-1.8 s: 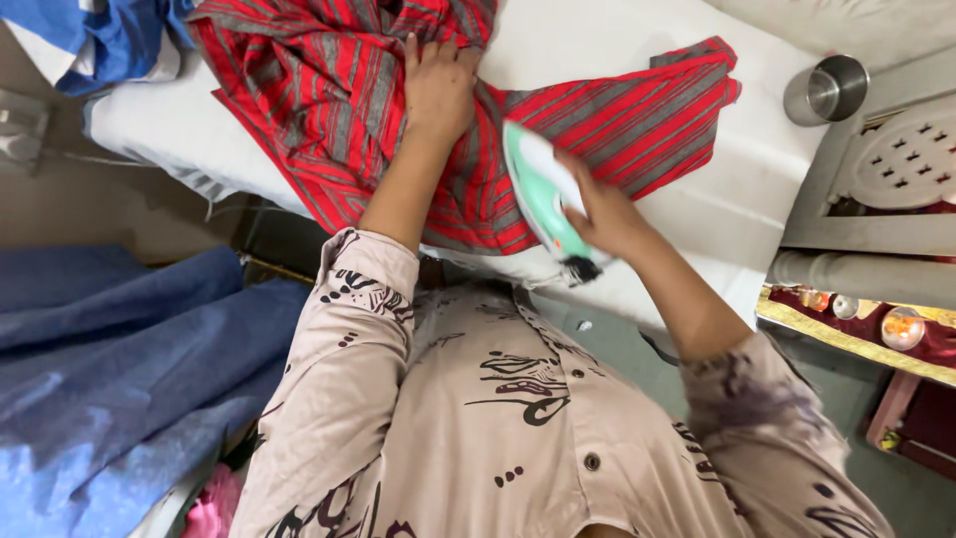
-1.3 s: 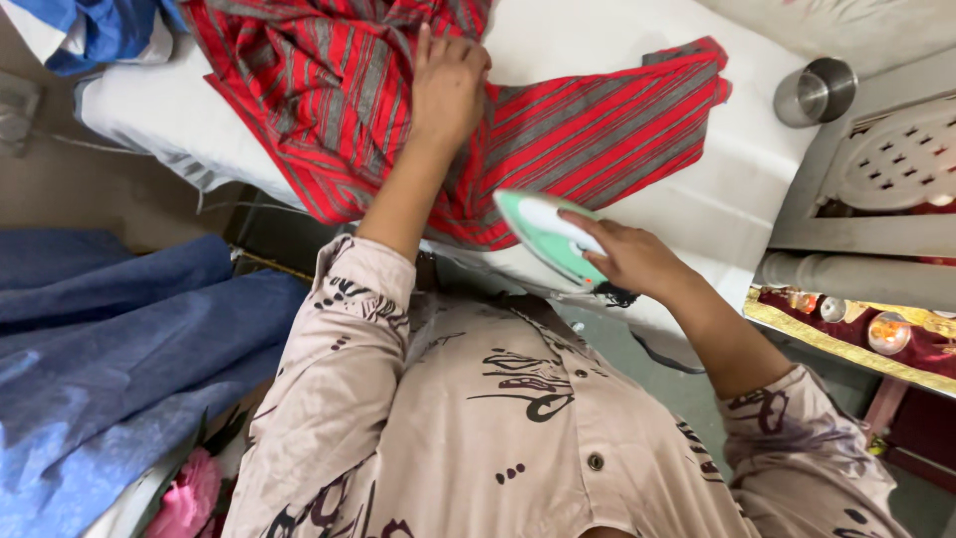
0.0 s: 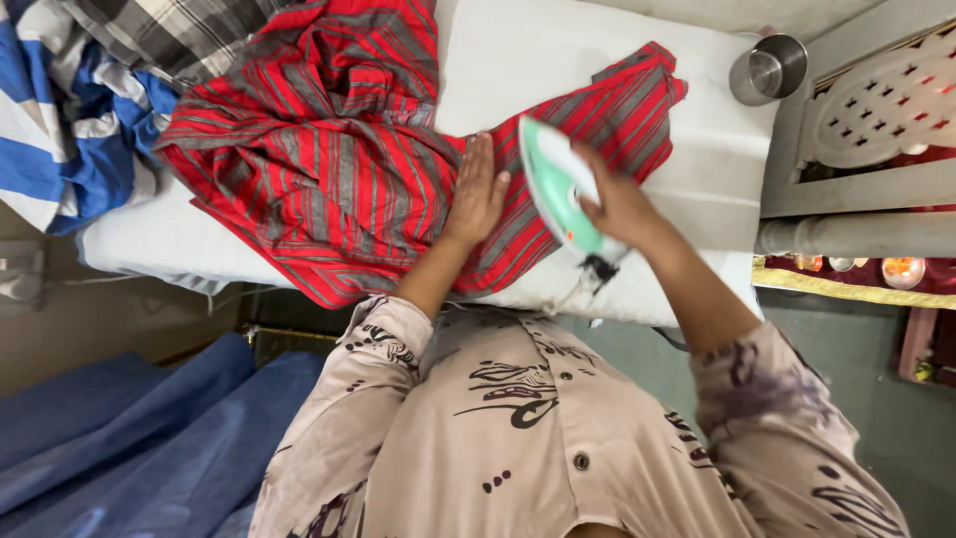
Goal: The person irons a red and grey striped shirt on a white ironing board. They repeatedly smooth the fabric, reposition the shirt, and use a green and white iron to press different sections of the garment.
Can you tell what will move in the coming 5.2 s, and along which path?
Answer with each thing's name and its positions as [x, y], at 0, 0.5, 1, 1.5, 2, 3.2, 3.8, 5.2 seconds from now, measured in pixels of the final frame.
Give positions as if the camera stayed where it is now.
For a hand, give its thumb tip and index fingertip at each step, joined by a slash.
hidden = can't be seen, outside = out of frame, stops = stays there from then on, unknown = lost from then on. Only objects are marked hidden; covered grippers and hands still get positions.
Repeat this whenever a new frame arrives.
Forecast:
green and white iron: [565, 190] [519, 175] [576, 200] [624, 223] [699, 177] [708, 193] [708, 193] [646, 182]
red and grey striped shirt: [366, 164] [361, 170] [364, 166] [364, 166] [369, 161] [376, 160] [407, 98] [347, 152]
left hand: [506, 173]/[484, 135] [409, 133]/[415, 111] [454, 124]/[454, 103] [519, 169]/[494, 119] [490, 155]/[484, 147] [377, 162]/[378, 144] [418, 190]/[420, 170] [366, 155]/[354, 151]
right hand: [577, 198]/[579, 142] [526, 184]/[522, 127] [593, 212]/[592, 159] [639, 235]/[652, 184] [710, 173]/[754, 138] [798, 82]/[819, 75] [759, 26]/outside [665, 200]/[682, 166]

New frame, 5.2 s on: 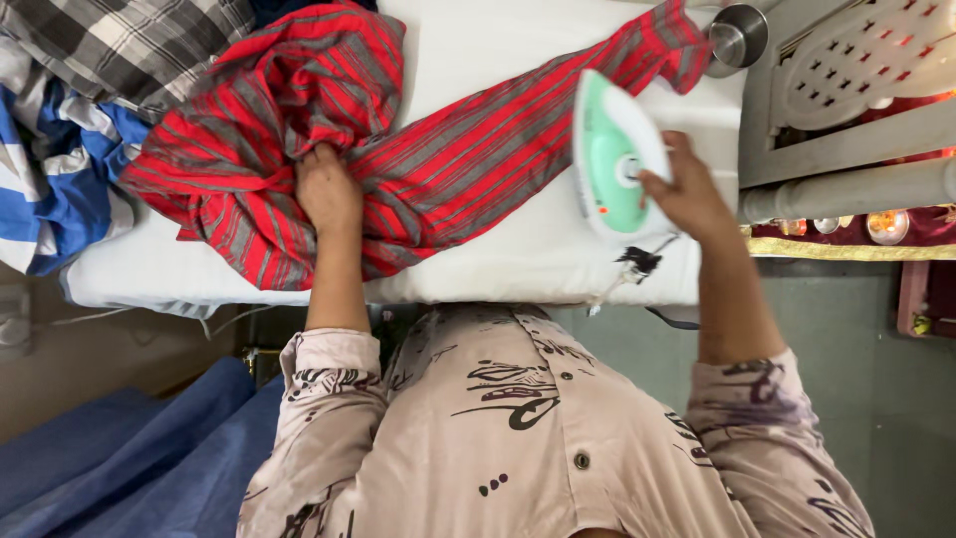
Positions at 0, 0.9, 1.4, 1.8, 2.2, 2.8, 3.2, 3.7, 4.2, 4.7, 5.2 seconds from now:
green and white iron: [618, 158] [524, 154] [631, 106] [610, 129] [593, 104] [591, 103] [591, 103] [620, 103] [654, 117] [598, 144] [535, 164]
red and grey striped shirt: [321, 157] [327, 150] stops
left hand: [341, 158]/[329, 156] [457, 162]/[433, 121] [499, 168]/[472, 124] [499, 166]/[473, 120] [501, 168]/[478, 123] [499, 168]/[476, 122] [496, 166]/[474, 121] [496, 168]/[473, 124] [497, 170]/[475, 126] [483, 165]/[458, 123] [408, 142]/[398, 124]
right hand: [639, 174]/[653, 138] [543, 162]/[534, 109] [642, 105]/[657, 48] [621, 137]/[631, 80] [604, 90]/[625, 37] [696, 51]/[706, 32] [622, 109]/[648, 69] [637, 120]/[659, 52] [665, 134]/[689, 73] [622, 151]/[624, 101] [564, 162]/[550, 117]

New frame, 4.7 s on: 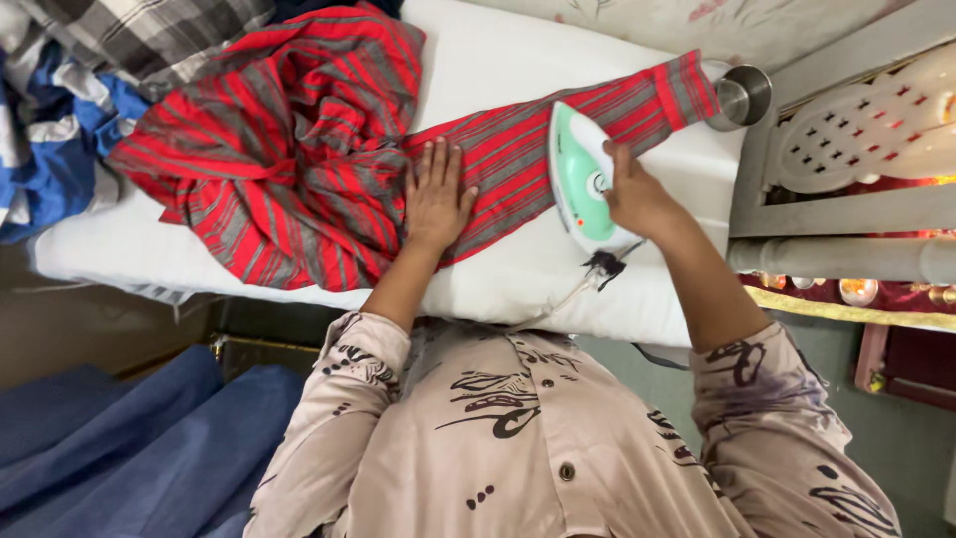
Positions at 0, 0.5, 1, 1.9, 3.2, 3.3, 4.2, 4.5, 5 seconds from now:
green and white iron: [589, 179] [526, 192] [485, 207] [462, 228] [620, 172] [623, 172] [637, 149] [630, 130] [655, 212]
red and grey striped shirt: [321, 157] [321, 157] [332, 174] [339, 168] [312, 166] stops
left hand: [475, 189]/[453, 145] [402, 161]/[393, 141] [367, 160]/[368, 143] [375, 172]/[365, 161] [487, 197]/[458, 154] [487, 197]/[459, 151] [482, 194]/[453, 151] [485, 196]/[455, 149] [496, 237]/[506, 223]
right hand: [611, 188]/[616, 141] [555, 194]/[544, 150] [514, 214]/[492, 174] [496, 243]/[467, 206] [632, 185]/[626, 142] [637, 185]/[634, 138] [652, 161]/[673, 98] [645, 137]/[664, 70] [677, 224]/[697, 170]

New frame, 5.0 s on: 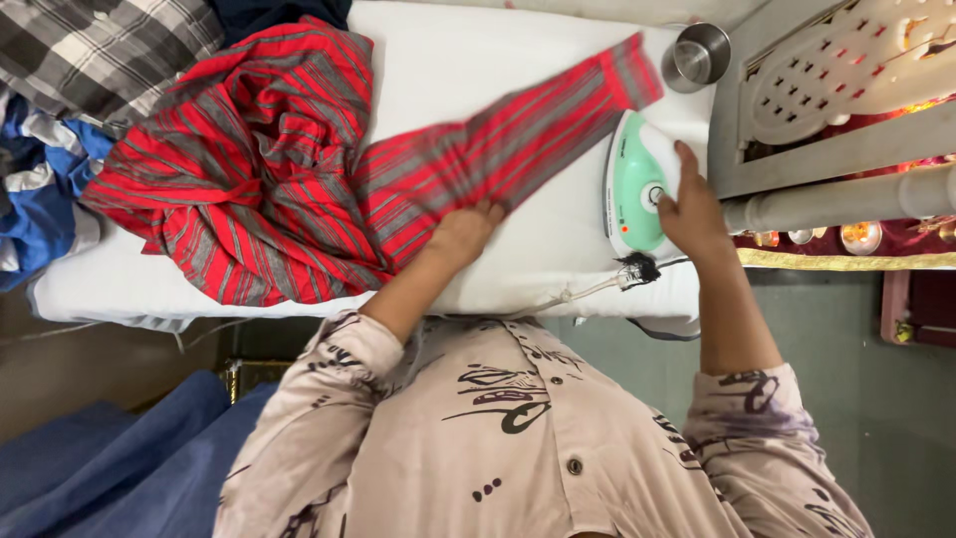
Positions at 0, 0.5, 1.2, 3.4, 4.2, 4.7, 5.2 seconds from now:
green and white iron: [642, 187] [601, 159] [640, 119] hidden [658, 210] stops
red and grey striped shirt: [284, 172] [299, 166] [294, 171] [434, 76] [408, 94] [338, 98] [388, 145]
left hand: [484, 228]/[494, 213] [466, 180]/[450, 148] [458, 191]/[444, 148] outside [453, 95]/[459, 71] [79, 52]/[72, 7] [337, 59]/[310, 45]
right hand: [665, 197]/[681, 140] [612, 172]/[610, 117] [650, 133]/[654, 76] unknown

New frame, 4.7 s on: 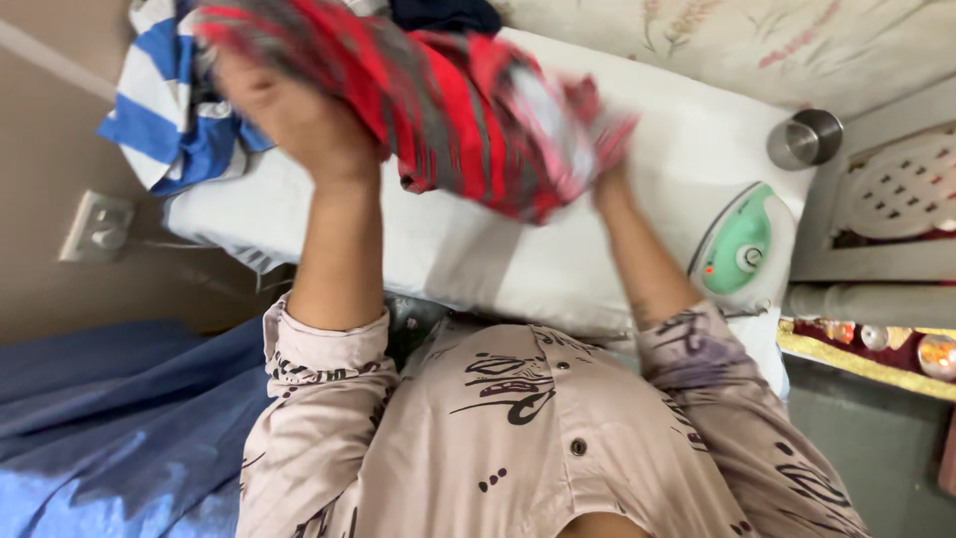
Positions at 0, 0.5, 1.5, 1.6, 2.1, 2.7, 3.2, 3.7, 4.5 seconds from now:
red and grey striped shirt: [433, 105] [465, 154] [458, 148] [464, 149] [490, 152] [455, 135] [362, 115] [351, 146] [328, 141]
left hand: [275, 28]/outside [452, 68]/[433, 53] [446, 81]/[439, 81] [470, 80]/[459, 83] [480, 94]/[449, 71] [352, 107]/[363, 87] [359, 173]/[346, 109] [469, 174]/[471, 153] [444, 201]/[436, 178]
right hand: [605, 123]/[593, 107] [597, 138]/[607, 102] [580, 139]/[593, 111] [524, 189]/[537, 165] [770, 103]/[776, 94] [782, 98]/[785, 82] [718, 112]/[719, 101] [749, 115]/[756, 95] [740, 120]/[723, 103]

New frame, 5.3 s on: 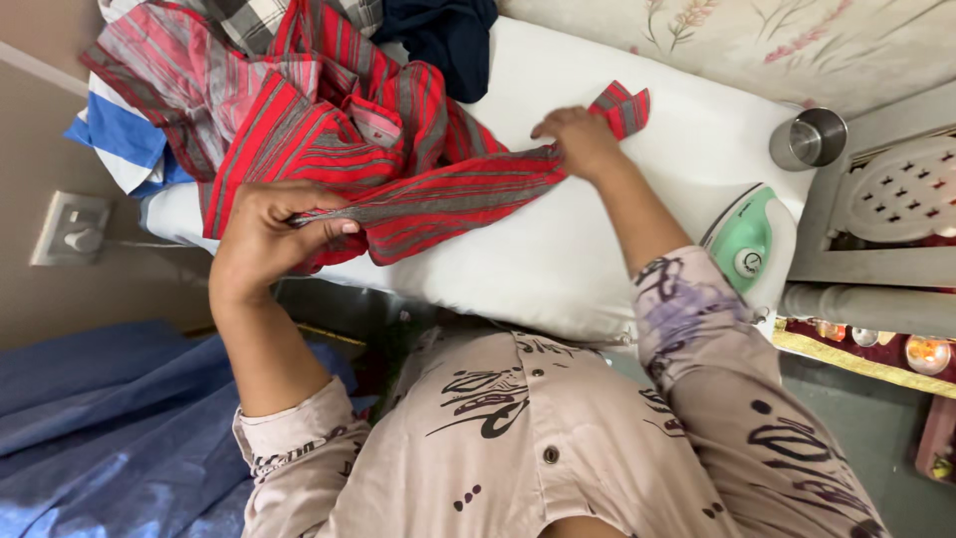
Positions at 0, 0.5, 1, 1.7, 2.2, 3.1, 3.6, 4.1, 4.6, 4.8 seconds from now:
green and white iron: [745, 248] [745, 248] [745, 248] [699, 262] [698, 237] [801, 187] [765, 223] [653, 168] [581, 187] [567, 156]
red and grey striped shirt: [321, 149] [304, 144] [344, 179] [312, 192] [321, 188] [320, 182] [330, 180] [329, 174] [317, 164] [322, 167]
left hand: [350, 225]/[346, 210] [361, 176]/[358, 153] [511, 300]/[517, 290] [416, 165]/[411, 157] [530, 233]/[531, 217] [686, 118]/[703, 98] [551, 131]/[540, 122] [485, 167]/[468, 163] [475, 139]/[467, 131] [457, 148]/[445, 121]
right hand: [568, 146]/[546, 135] [738, 36]/[729, 26] [754, 126]/[774, 91] [709, 236]/[736, 225] [704, 204]/[739, 184] [714, 215]/[757, 183] [704, 243]/[737, 208] [643, 164]/[677, 115] [609, 200]/[626, 149] [605, 171]/[625, 119]

